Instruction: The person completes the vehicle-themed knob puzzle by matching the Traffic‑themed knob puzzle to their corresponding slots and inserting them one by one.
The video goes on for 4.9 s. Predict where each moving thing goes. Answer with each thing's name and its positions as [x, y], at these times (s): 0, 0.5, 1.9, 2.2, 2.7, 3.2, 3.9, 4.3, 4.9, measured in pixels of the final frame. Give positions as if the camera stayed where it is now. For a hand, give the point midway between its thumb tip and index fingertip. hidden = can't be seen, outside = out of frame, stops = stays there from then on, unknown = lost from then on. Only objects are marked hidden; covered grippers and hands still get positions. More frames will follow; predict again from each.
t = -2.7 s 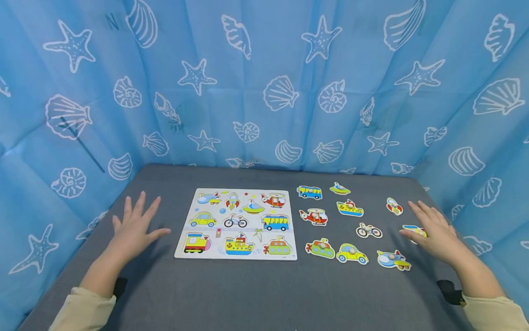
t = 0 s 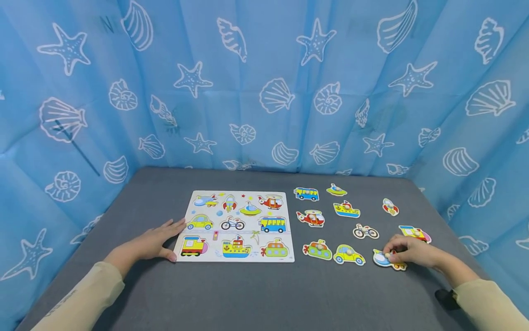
blue and white airship puzzle piece: [388, 259] [385, 254] [344, 228] [338, 225] [327, 218] [316, 212] [295, 209] [281, 210] [267, 207]
right hand: [392, 258] [389, 252] [347, 227] [342, 223] [331, 215] [321, 210] [300, 207] [287, 208] [272, 206]

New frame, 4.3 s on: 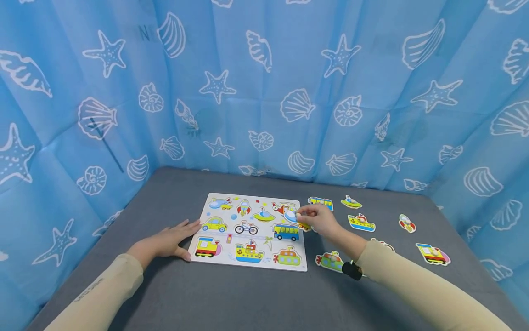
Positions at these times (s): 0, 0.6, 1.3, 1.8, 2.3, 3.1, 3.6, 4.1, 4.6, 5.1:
blue and white airship puzzle piece: [296, 217] [282, 213] [263, 210] [250, 210] [235, 210] [224, 204] stops
right hand: [301, 216] [286, 213] [268, 208] [255, 206] [240, 207] [229, 203] [223, 201] [225, 200] [244, 192] [262, 196]

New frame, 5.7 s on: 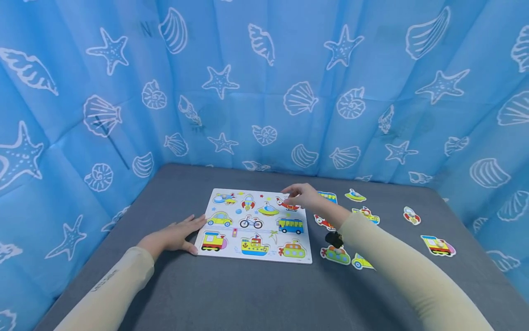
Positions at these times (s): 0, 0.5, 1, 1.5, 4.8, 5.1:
right hand: [289, 196] [305, 201] [325, 205] [346, 208] unknown

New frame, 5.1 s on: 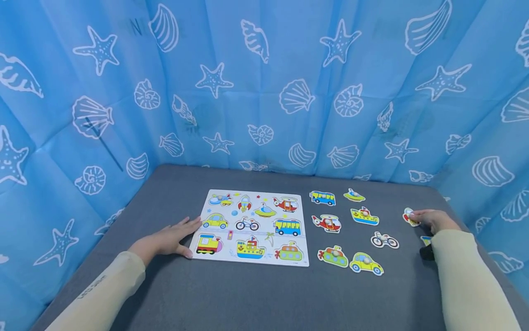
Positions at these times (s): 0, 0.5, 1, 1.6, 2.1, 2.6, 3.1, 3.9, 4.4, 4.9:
rocket puzzle piece: hidden hidden [384, 207] [360, 205] [345, 206] [326, 206] [311, 207] [297, 206] [285, 205] [275, 203]

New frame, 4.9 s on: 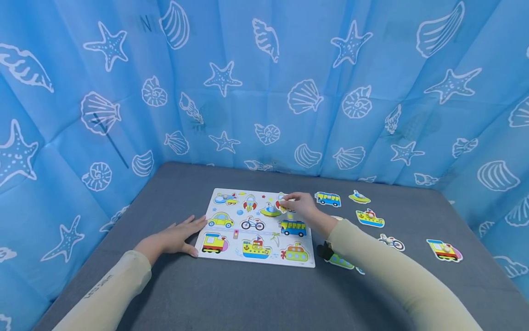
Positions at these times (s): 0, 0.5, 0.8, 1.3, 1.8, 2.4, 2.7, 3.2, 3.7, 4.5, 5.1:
rocket puzzle piece: [282, 203] [267, 204] [259, 203] [252, 203] stops
right hand: [287, 201] [271, 203] [264, 202] [258, 200] [254, 201] [254, 204] [253, 204] [254, 203] [256, 205] [255, 205] [275, 196]

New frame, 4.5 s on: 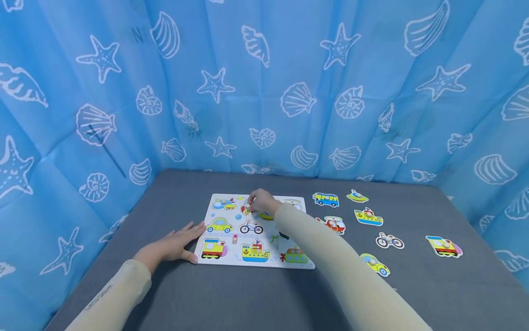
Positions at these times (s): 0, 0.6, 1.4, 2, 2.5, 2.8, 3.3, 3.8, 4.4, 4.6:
right hand: [253, 208] [272, 199] [308, 202] [327, 197] [345, 192] [355, 190] [366, 189] [366, 191] unknown

